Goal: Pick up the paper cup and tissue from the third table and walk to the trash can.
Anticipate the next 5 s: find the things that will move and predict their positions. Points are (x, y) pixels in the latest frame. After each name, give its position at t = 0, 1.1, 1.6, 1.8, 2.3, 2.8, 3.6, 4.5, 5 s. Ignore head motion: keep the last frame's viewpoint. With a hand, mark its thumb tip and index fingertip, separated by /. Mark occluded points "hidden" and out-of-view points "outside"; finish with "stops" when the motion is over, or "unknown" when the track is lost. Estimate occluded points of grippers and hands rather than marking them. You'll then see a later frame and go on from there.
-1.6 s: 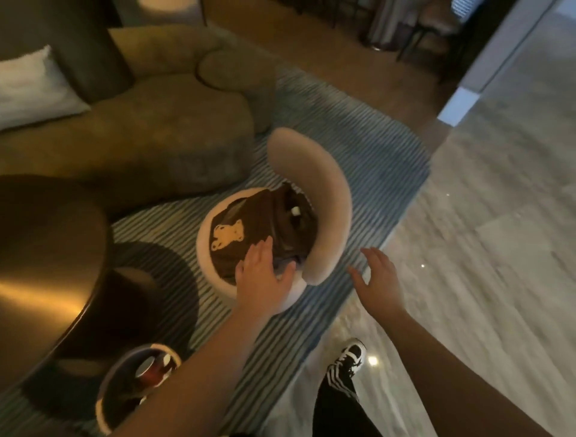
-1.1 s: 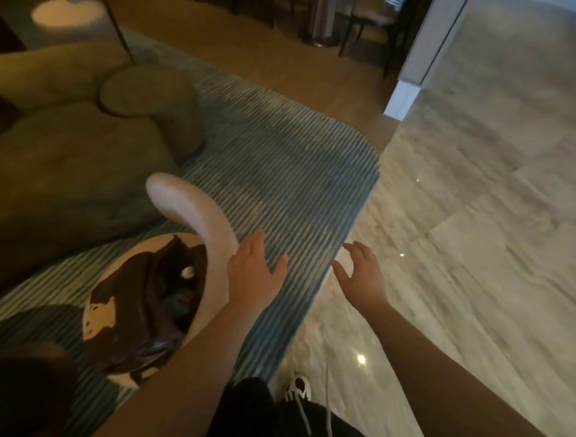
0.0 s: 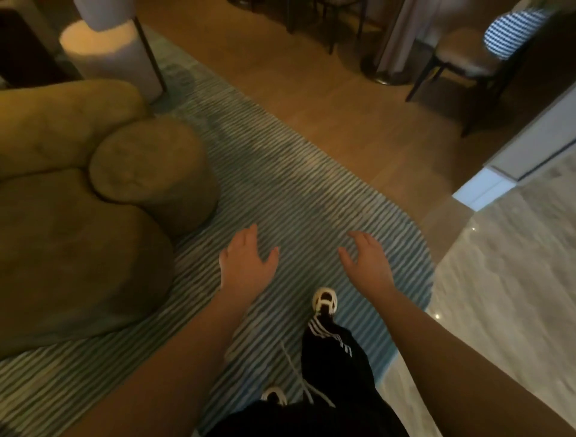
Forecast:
left hand: (276, 245)/(252, 221) (243, 11)/(227, 7) outside outside outside outside outside outside outside
right hand: (341, 247)/(349, 232) (270, 19)/(271, 19) outside outside outside outside outside outside outside

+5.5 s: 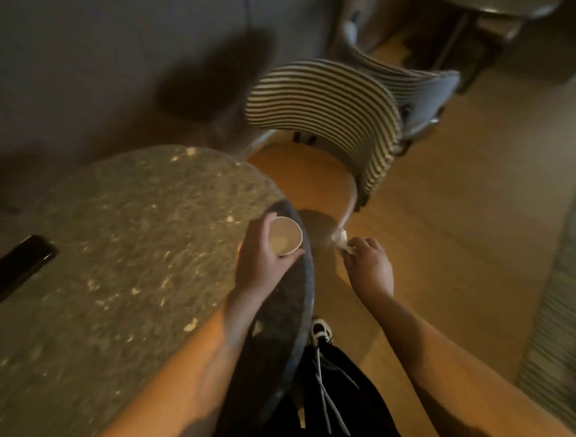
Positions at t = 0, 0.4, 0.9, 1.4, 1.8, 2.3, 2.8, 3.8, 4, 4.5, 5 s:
red paper cup: (284, 237) (427, 244) outside outside outside outside outside outside outside outside outside
crumpled white tissue: (341, 241) (493, 287) outside outside outside outside outside outside outside outside outside
left hand: (303, 253)/(275, 217) (449, 268)/(433, 220) outside outside outside outside outside outside outside outside outside
right hand: (344, 251)/(347, 244) (498, 301)/(501, 297) outside outside outside outside outside outside outside outside outside

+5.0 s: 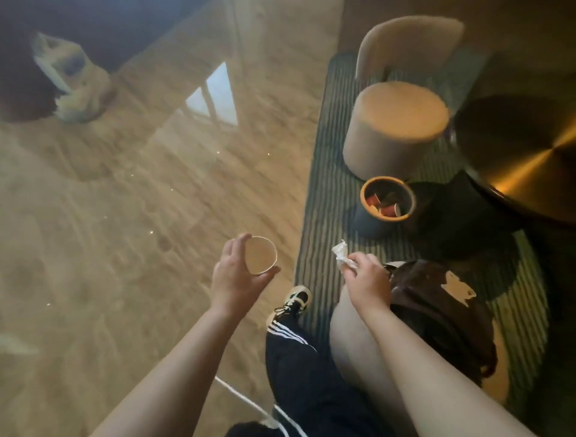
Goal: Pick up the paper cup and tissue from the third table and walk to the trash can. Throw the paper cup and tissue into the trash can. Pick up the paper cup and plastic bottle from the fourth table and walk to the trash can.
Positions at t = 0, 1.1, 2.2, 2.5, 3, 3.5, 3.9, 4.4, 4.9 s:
red paper cup: (259, 255) (401, 120) hidden hidden hidden hidden hidden hidden hidden
crumpled white tissue: (342, 253) (413, 152) hidden hidden hidden hidden hidden hidden hidden
left hand: (279, 266)/(251, 234) (399, 129)/(409, 116) (427, 114)/(441, 119) (425, 143)/(452, 153) (382, 301)/(419, 326) outside outside unknown
right hand: (343, 263)/(346, 263) (410, 149)/(413, 155) (417, 143)/(431, 158) (405, 175)/(413, 197) (316, 344)/(309, 381) outside outside unknown

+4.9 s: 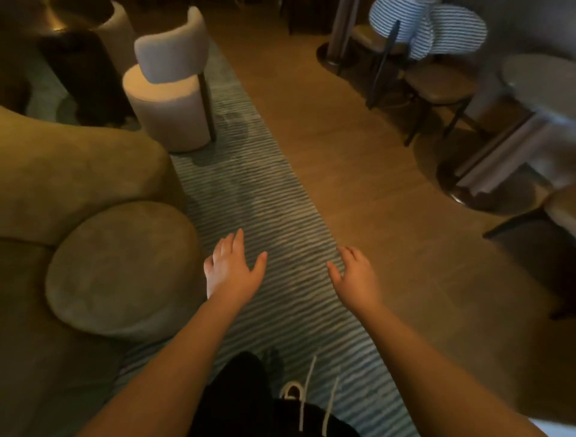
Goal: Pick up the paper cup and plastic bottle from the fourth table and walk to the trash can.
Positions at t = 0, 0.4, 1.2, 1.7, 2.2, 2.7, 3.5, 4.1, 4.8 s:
left hand: (262, 250)/(238, 227) (259, 132)/(241, 124) (258, 5)/(247, 4) outside outside outside outside outside outside
right hand: (329, 262)/(338, 246) (301, 138)/(307, 134) (285, 14)/(288, 15) outside outside outside outside outside outside

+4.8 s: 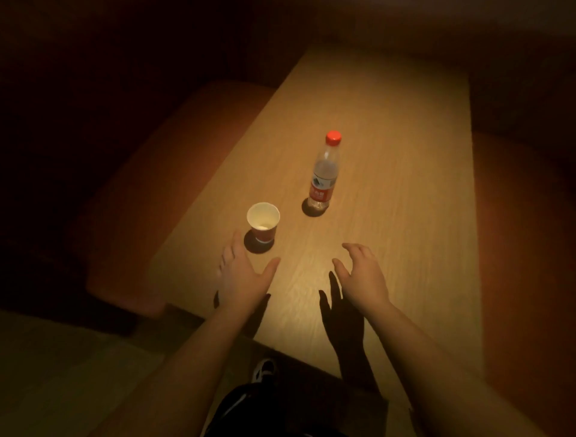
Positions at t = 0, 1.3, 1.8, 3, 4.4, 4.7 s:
red paper cup: (264, 222) (329, 204) (431, 303) hidden hidden hidden
clear plastic bottle with red cap: (325, 174) (416, 215) (494, 384) hidden hidden hidden
left hand: (279, 255)/(238, 228) (345, 218)/(322, 185) (436, 335)/(442, 283) unknown
right hand: (335, 256)/(344, 238) (397, 206)/(423, 202) (481, 362)/(523, 387) unknown

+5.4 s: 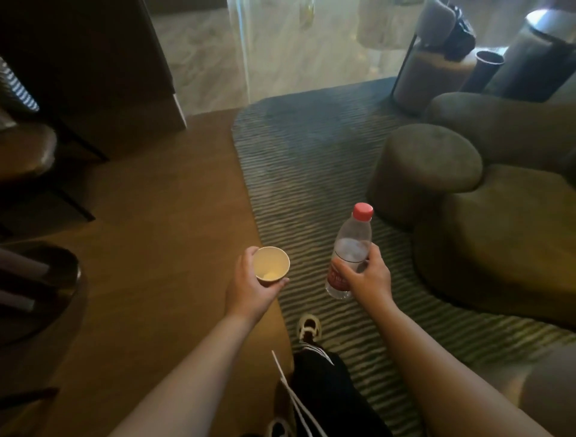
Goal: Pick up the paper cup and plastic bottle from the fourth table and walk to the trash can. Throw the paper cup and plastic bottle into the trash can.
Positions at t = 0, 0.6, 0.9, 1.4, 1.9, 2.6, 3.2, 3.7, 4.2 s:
red paper cup: (270, 265) (287, 86) (288, 54) (303, 7) outside outside outside outside outside
clear plastic bottle with red cap: (349, 251) (333, 84) (325, 49) (334, 6) outside outside outside outside outside
left hand: (289, 279)/(261, 249) (299, 88)/(281, 75) (298, 55)/(283, 46) (308, 8)/(299, 1) outside outside outside outside outside
right hand: (335, 260)/(352, 243) (324, 87)/(335, 82) (317, 52)/(327, 47) (326, 5)/(336, 5) outside outside outside outside outside

